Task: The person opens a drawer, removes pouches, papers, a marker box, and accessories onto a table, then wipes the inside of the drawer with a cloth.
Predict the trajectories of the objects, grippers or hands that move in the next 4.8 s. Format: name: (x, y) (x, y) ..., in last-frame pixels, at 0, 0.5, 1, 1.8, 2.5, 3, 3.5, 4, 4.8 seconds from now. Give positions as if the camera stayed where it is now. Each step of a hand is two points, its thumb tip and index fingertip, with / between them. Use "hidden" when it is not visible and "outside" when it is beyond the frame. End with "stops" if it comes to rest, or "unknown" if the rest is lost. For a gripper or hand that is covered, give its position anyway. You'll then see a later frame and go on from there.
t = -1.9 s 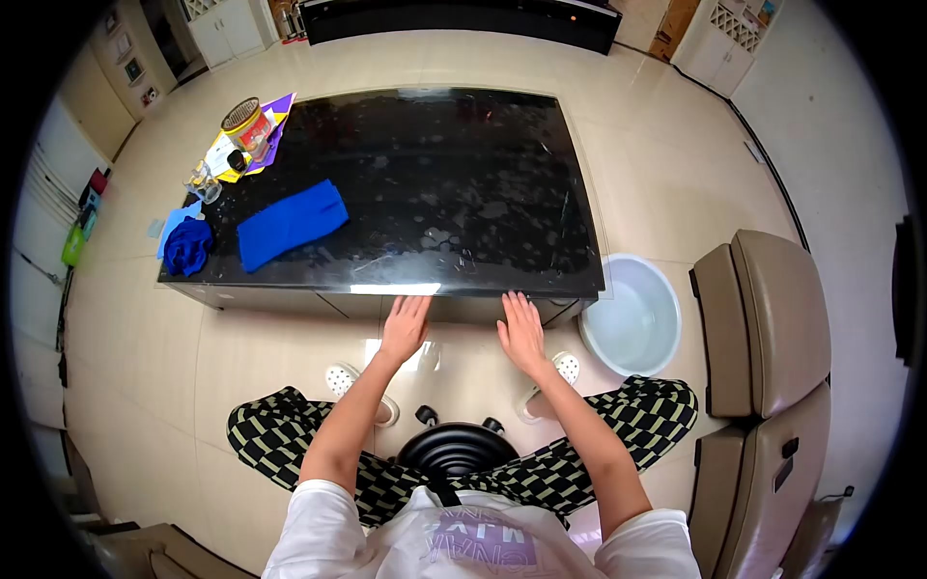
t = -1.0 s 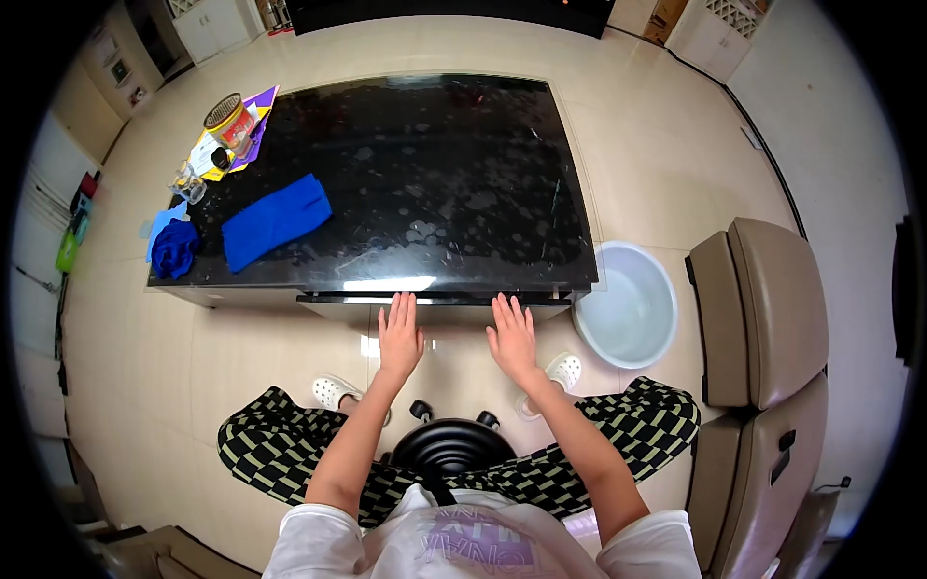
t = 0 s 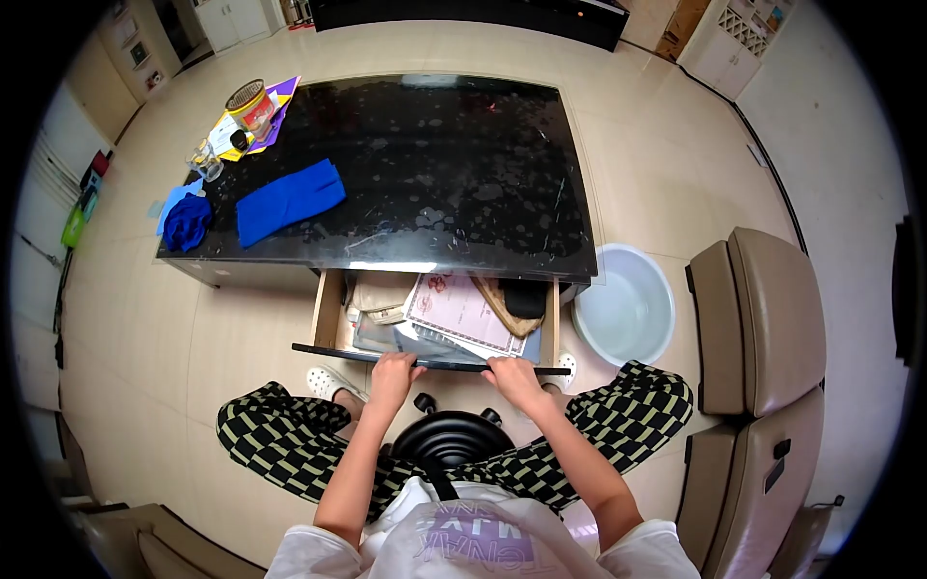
black pouch: (523, 298) (523, 298) (523, 298) (523, 295) (501, 311) (419, 290) (359, 188) (352, 157) (355, 158)
left hand: (423, 370)/(413, 363) (420, 384)/(408, 378) (437, 348)/(426, 349) (509, 313)/(503, 313) (497, 340)/(492, 346) (416, 334)/(419, 327) (349, 201)/(341, 188) (342, 169)/(337, 157) (332, 175)/(331, 172)
right hand: (486, 375)/(494, 371) (484, 389)/(491, 384) (498, 344)/(502, 342) (526, 315)/(530, 305) (526, 332)/(536, 319) (460, 326)/(475, 302) (387, 207)/(398, 191) (371, 170)/(379, 155) (376, 172)/(375, 163)

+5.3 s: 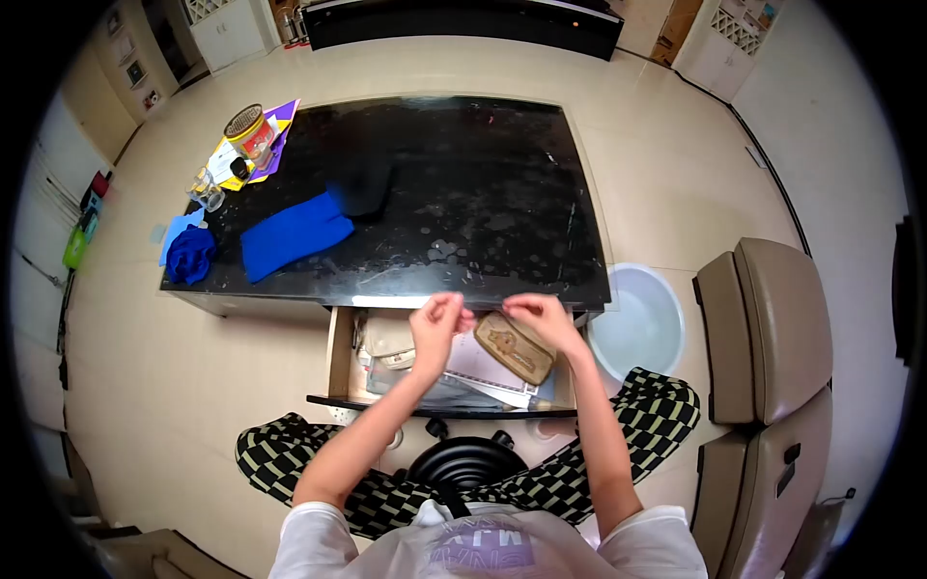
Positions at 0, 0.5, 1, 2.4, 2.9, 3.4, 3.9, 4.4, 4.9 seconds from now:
tan pencil case with bear print: (513, 347) (514, 344) (512, 345) (465, 278) (425, 205) (418, 194) stops
left hand: (458, 298)/(462, 300) (511, 355)/(515, 361) (513, 359)/(513, 364) (464, 318)/(450, 297) (398, 219)/(392, 206) (399, 207)/(390, 198) (387, 215)/(380, 209) (434, 338)/(437, 331) (508, 356)/(508, 350)
right hand: (514, 310)/(509, 303) (535, 342)/(542, 326) (541, 341)/(543, 328) (519, 284)/(513, 264) (447, 229)/(453, 211) (429, 214)/(438, 196) (435, 217)/(443, 203) (553, 311)/(549, 304) (546, 354)/(545, 348)

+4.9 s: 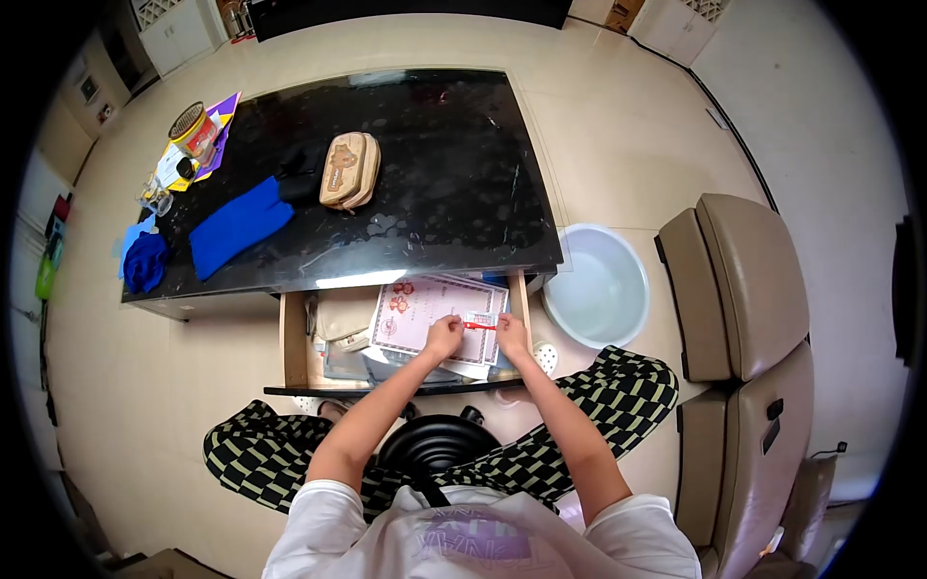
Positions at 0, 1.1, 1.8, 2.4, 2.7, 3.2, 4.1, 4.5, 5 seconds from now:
small red and white box: (481, 321) (465, 329) (358, 234) (340, 179) stops
left hand: (462, 328)/(461, 322) (451, 329)/(446, 325) (335, 218)/(338, 215) (321, 164)/(322, 161) (326, 168)/(328, 165) (340, 240)/(346, 235) (392, 310)/(382, 300) (394, 309)/(380, 299) (387, 313)/(381, 315)
right hand: (502, 323)/(501, 317) (483, 323)/(481, 317) (382, 239)/(374, 232) (349, 184)/(340, 183) (340, 189)/(335, 187) (404, 244)/(392, 243) (491, 324)/(495, 316) stops

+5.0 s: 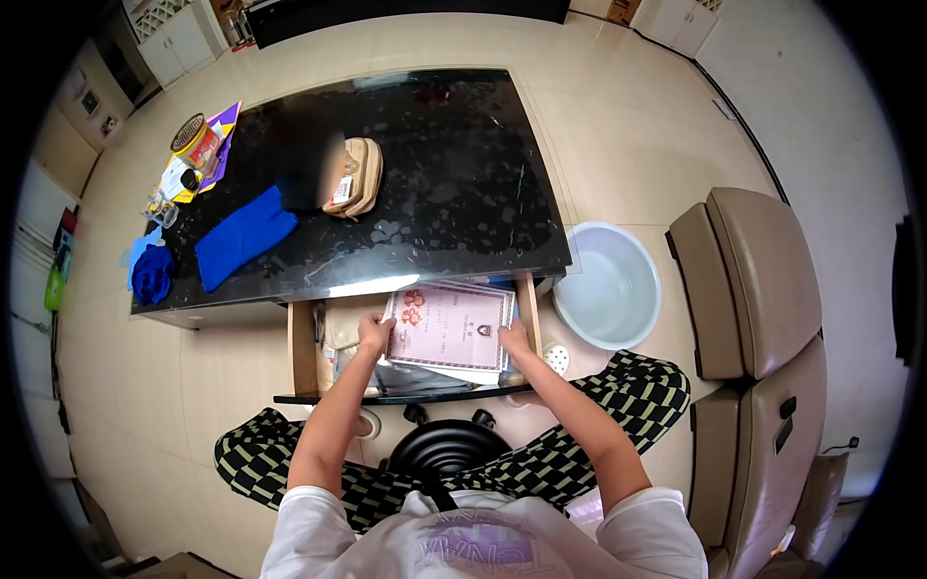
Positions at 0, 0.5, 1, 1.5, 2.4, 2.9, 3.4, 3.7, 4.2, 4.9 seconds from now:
stack of pink certificates and blue folders: (449, 326) (435, 324) (430, 324) (421, 327) (416, 327) (415, 327) (414, 327) (416, 327) (421, 334) (436, 343)
left hand: (394, 320)/(389, 321) (376, 317)/(374, 318) (382, 324)/(382, 323) (371, 331)/(372, 330) (368, 324)/(370, 327) (367, 323)/(375, 328) (365, 324)/(374, 328) (365, 325)/(375, 328) (360, 335)/(366, 337) (353, 363)/(364, 354)
right hand: (502, 328)/(508, 320) (502, 323)/(511, 314) (481, 328)/(492, 315) (492, 323)/(504, 313) (467, 308)/(486, 306) (468, 312)/(473, 317) (472, 325)/(479, 332) (470, 317)/(470, 322) (487, 318)/(485, 317) (539, 334)/(533, 326)

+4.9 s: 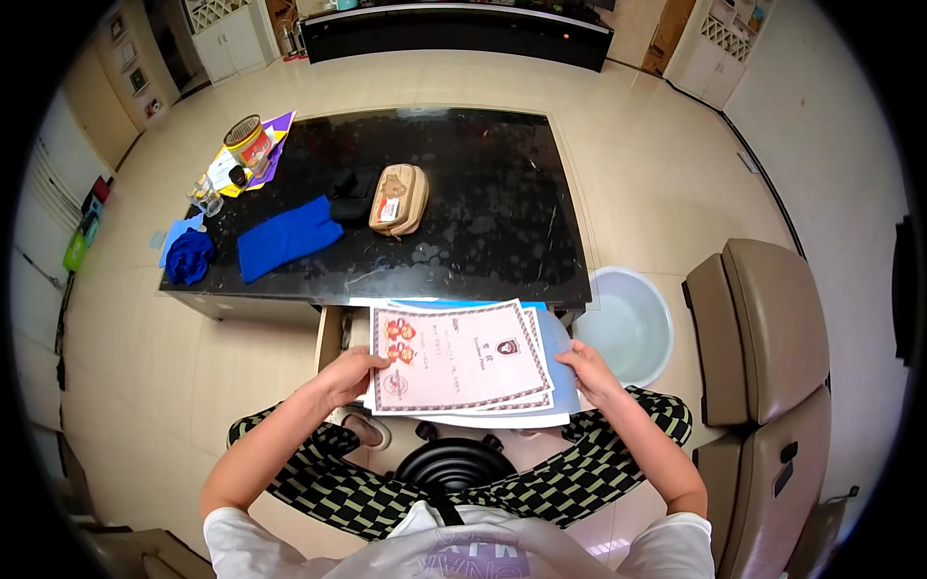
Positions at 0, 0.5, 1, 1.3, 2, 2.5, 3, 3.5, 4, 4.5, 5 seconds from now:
stack of pink certificates and blue folders: (463, 358) (498, 224) (495, 203) stops
clear box of colored markers: (518, 339) (518, 339) (518, 339) (518, 339) (518, 339) (518, 339) (474, 361) (472, 362) (470, 350) (472, 369) (491, 363)
left hand: (389, 361)/(400, 357) (439, 224)/(441, 216) (439, 205)/(440, 197) (444, 210)/(436, 198) (433, 219)/(434, 214) (418, 337)/(422, 333) (424, 353)/(414, 345) (426, 352)/(423, 347) (416, 344)/(417, 338) (410, 374)/(408, 369) (419, 384)/(418, 360)
right hand: (560, 355)/(554, 348) (574, 239)/(570, 234) (555, 207)/(555, 202) (556, 212)/(557, 209) (551, 228)/(547, 226) (522, 343)/(520, 337) (524, 357)/(531, 351) (518, 367)/(516, 367) (518, 354)/(516, 350) (535, 355)/(526, 362) (574, 353)/(562, 363)

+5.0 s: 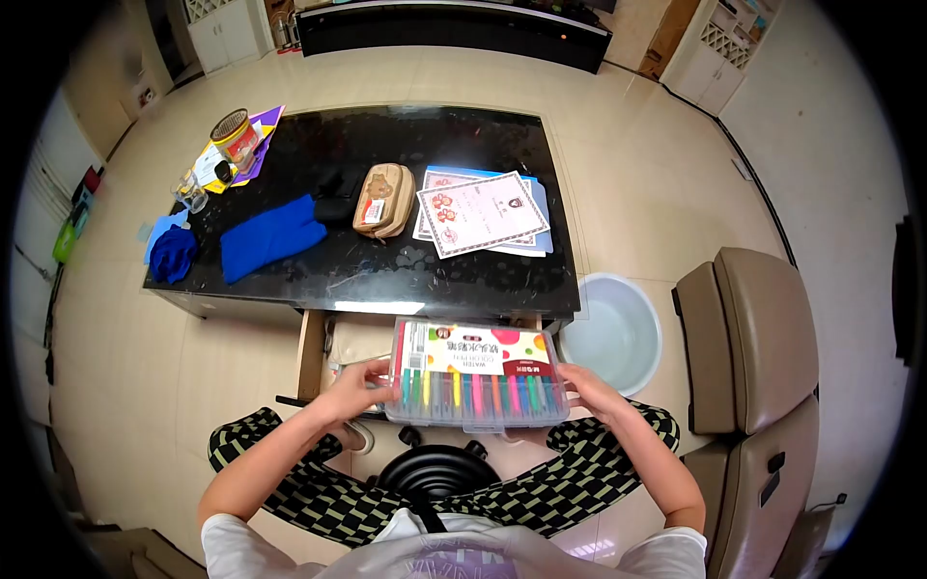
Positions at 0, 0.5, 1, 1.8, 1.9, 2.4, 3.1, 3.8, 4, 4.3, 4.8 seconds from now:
clear box of colored markers: (475, 373) (490, 245) (486, 205) stops
cream zippered pouch: (364, 345) (364, 345) (364, 345) (364, 345) (364, 345) (364, 345) (364, 345) (369, 342) (373, 345) (383, 349) (392, 350)
left hand: (400, 396)/(399, 369) (424, 248)/(425, 238) (428, 207)/(432, 196) (435, 224)/(421, 206) (433, 228)/(420, 212) (368, 299)/(375, 301) (336, 346)/(333, 345) (340, 350)/(337, 350) (347, 353)/(347, 355) (355, 354)/(349, 354) (360, 353)/(356, 357)
right hand: (560, 365)/(547, 373) (566, 239)/(552, 247) (551, 198)/(535, 201) (543, 215)/(545, 215) (544, 218)/(548, 218) (527, 288)/(520, 283) (437, 340)/(439, 332) (424, 329)/(434, 321) (426, 327)/(434, 324) (431, 334)/(439, 332) (454, 345)/(454, 342)

